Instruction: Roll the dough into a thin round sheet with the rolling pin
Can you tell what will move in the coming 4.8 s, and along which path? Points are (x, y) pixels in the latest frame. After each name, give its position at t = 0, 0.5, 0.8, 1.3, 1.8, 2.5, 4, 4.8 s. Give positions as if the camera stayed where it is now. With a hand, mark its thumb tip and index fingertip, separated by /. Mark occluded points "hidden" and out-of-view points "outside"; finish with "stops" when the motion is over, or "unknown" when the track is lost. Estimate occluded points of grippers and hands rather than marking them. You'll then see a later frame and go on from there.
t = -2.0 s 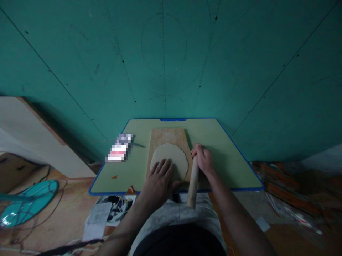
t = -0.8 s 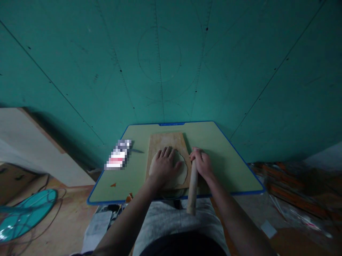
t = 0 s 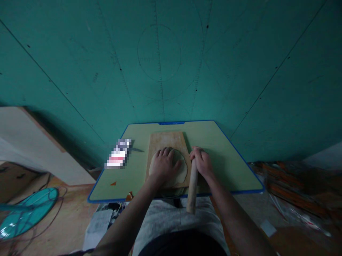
wooden rolling pin: (193, 184) (192, 181) (199, 177) (200, 176) (206, 171) stops
left hand: (180, 161)/(175, 152) (176, 161)/(173, 153) (171, 164)/(167, 152) (165, 174)/(161, 154) (166, 186)/(163, 154) (167, 185)/(164, 155) (169, 182)/(168, 156) (169, 181)/(168, 158)
right hand: (195, 147)/(193, 160) (190, 146)/(192, 158) (188, 147)/(192, 156) (187, 151)/(189, 156) (173, 184)/(171, 157) (172, 184)/(171, 155) (167, 183)/(168, 157) (167, 182)/(167, 159)

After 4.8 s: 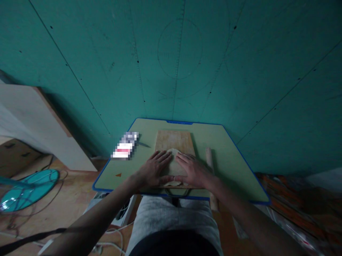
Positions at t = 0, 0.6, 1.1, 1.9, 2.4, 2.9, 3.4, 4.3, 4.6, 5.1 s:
wooden rolling pin: (212, 176) (212, 176) (212, 176) (212, 176) (212, 176) (212, 176) (212, 176) (210, 177) (211, 178) (202, 163)
left hand: (174, 180)/(174, 157) (172, 176)/(175, 160) (169, 171)/(174, 163) (125, 144)/(120, 143) (122, 146)/(120, 144) unknown
right hand: (171, 180)/(172, 158) (176, 171)/(173, 165) (177, 170)/(174, 164) (178, 169)/(176, 160) (179, 169)/(176, 159) (178, 170)/(177, 156) (175, 172)/(177, 154) (206, 166)/(207, 149) (209, 175)/(208, 160) (209, 168)/(201, 162)

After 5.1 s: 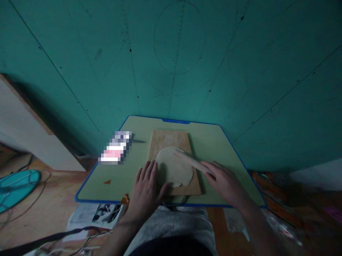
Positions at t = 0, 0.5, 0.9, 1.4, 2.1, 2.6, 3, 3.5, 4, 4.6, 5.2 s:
wooden rolling pin: (199, 166) (174, 161) (173, 148) (173, 164) (172, 179) (174, 177) (173, 184) (175, 183) (174, 179) stops
left hand: (167, 183)/(158, 162) (163, 179)/(150, 159) (163, 180)/(155, 162) (158, 177)/(148, 159) (151, 182)/(154, 179) (153, 183)/(158, 173) (153, 197)/(156, 179) (154, 200)/(156, 180) (158, 193)/(157, 171) (158, 193)/(157, 171) (161, 192)/(157, 170)
right hand: (206, 171)/(198, 165) (177, 165)/(172, 153) (172, 144)/(174, 135) (177, 173)/(170, 160) (190, 181)/(185, 168) (188, 188)/(189, 167) (189, 199)/(193, 177) (190, 195)/(192, 175) (186, 185)/(189, 169) (187, 186)/(190, 168) (186, 182)/(188, 167)

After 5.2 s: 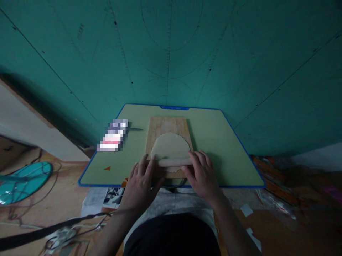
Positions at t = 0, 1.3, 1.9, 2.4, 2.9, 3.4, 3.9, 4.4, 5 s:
wooden rolling pin: (172, 163) (172, 160) (190, 180) (181, 171) (188, 172) (194, 169) (188, 172) (192, 168) (175, 170)
left hand: (160, 176)/(155, 156) (159, 169)/(160, 158) (173, 212)/(182, 187) (177, 216)/(180, 183) (199, 224)/(201, 198) (209, 227)/(206, 200) (195, 223)/(198, 203) (196, 220)/(198, 188) (174, 213)/(181, 191)
right hand: (185, 166)/(187, 152) (192, 152)/(185, 148) (199, 156)/(195, 145) (176, 145)/(171, 136) (177, 141)/(176, 131) (187, 140)/(186, 131) (181, 141)/(178, 131) (187, 141)/(186, 131) (162, 139)/(159, 135)

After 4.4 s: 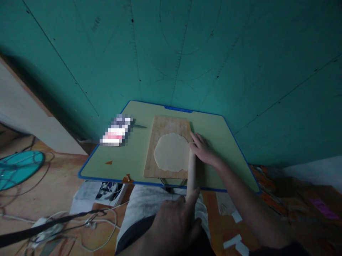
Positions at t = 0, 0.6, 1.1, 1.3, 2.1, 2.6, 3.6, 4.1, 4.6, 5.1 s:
wooden rolling pin: (192, 169) (177, 170) (179, 167) (171, 166) (164, 164) (172, 165) (169, 164) (152, 158) (161, 151) (151, 153)
left hand: (194, 220)/(197, 189) (173, 212)/(182, 191) (189, 215)/(194, 210) (170, 217)/(177, 213) (152, 205)/(164, 194) (168, 205)/(177, 200) (159, 199)/(172, 193) (150, 182)/(155, 159) (162, 177)/(169, 159) (146, 174)/(147, 156)
right hand: (189, 143)/(188, 132) (165, 138)/(162, 135) (173, 138)/(169, 134) (160, 137)/(159, 135) (156, 136)/(153, 133) (171, 151)/(163, 140) (169, 147)/(163, 140) (143, 131)/(140, 128) (157, 139)/(151, 132) (138, 130)/(134, 129)

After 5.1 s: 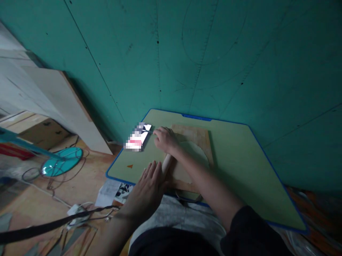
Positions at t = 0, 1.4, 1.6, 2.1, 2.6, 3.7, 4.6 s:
wooden rolling pin: (167, 161) (182, 154) stops
left hand: (161, 182)/(163, 164) (178, 165)/(177, 158) (178, 165)/(176, 158) (177, 165)/(176, 158) (178, 165)/(176, 159) stops
right hand: (156, 136)/(153, 136) (219, 159)/(215, 154) (244, 166)/(235, 159) (238, 181)/(229, 176) (224, 187)/(216, 176) (321, 228)/(313, 226) (210, 170)/(203, 162)

